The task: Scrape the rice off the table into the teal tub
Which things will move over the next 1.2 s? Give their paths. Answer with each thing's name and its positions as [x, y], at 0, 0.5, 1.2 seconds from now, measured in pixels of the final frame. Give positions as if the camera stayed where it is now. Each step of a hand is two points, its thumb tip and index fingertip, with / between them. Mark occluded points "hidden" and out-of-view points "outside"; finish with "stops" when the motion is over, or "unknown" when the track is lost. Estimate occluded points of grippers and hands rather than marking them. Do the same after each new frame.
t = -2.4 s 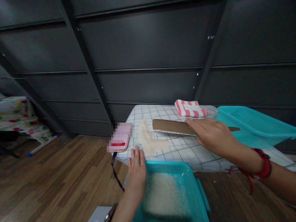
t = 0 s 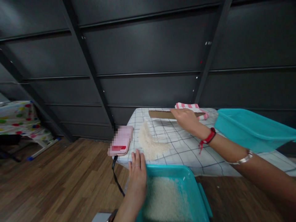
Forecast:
brown cardboard sheet: [175, 115] [176, 121] [181, 130]
right hand: [177, 114]/[172, 114] [179, 120]/[173, 119] [190, 130]/[177, 128]

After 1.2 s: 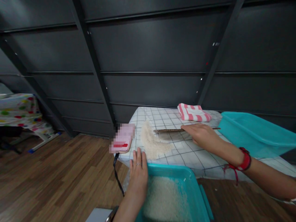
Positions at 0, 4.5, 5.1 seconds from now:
brown cardboard sheet: [184, 130] hidden [177, 129]

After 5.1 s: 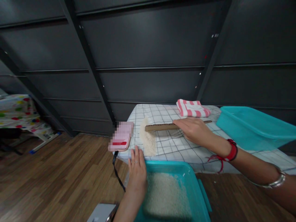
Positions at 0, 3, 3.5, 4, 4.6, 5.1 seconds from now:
brown cardboard sheet: [176, 126] [211, 152] [199, 140] [215, 149] [224, 166] [217, 159]
right hand: [184, 125]/[173, 124] [220, 157]/[205, 158] [210, 143]/[195, 144] [226, 155]/[210, 154] [246, 174]/[236, 168] [240, 170]/[218, 166]

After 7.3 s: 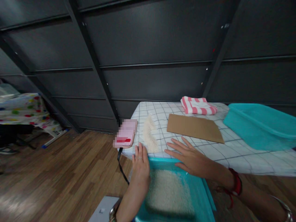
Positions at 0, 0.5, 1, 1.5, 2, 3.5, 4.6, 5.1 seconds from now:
brown cardboard sheet: [194, 128] [194, 128] [194, 128] [194, 128] [194, 128] [195, 130] [194, 121] [194, 116]
teal tub with rice: [173, 191] [169, 194] [161, 194] [160, 194] [160, 191] [161, 181] stops
left hand: [139, 167]/[145, 146] [133, 176]/[142, 149] [128, 175]/[145, 148] [130, 173]/[143, 145] [131, 173]/[142, 146] stops
right hand: [176, 162]/[165, 153] [177, 160]/[158, 156] [169, 163]/[155, 160] [175, 162]/[157, 159] [167, 158]/[153, 147] [189, 124]/[188, 120] unknown

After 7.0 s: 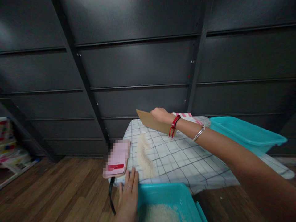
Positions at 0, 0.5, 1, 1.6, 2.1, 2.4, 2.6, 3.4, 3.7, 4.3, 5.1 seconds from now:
brown cardboard sheet: [156, 123] [159, 126] [161, 129] [162, 120] [179, 127] [173, 125] [167, 125] [148, 126] [154, 125] [153, 129] [149, 135]
left hand: [126, 198]/[137, 173] [126, 197]/[137, 173] [125, 200]/[137, 173] [125, 197]/[137, 173] [126, 190]/[138, 174] [126, 190]/[137, 174] [125, 192]/[138, 174] [127, 199]/[138, 172] [127, 207]/[137, 173] [129, 209]/[138, 172] [129, 208]/[137, 173]

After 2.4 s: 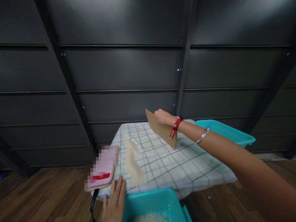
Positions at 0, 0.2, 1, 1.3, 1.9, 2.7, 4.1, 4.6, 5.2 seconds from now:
brown cardboard sheet: [162, 129] [156, 129] [137, 131] [144, 130] [143, 133] [138, 140] [141, 141] [154, 127] [157, 132]
left hand: [112, 202]/[126, 182] [111, 205]/[126, 182] [112, 212]/[126, 180] [112, 221]/[125, 182] outside/[126, 181] outside/[124, 181] outside/[125, 181] [113, 221]/[125, 180] [113, 221]/[125, 181]

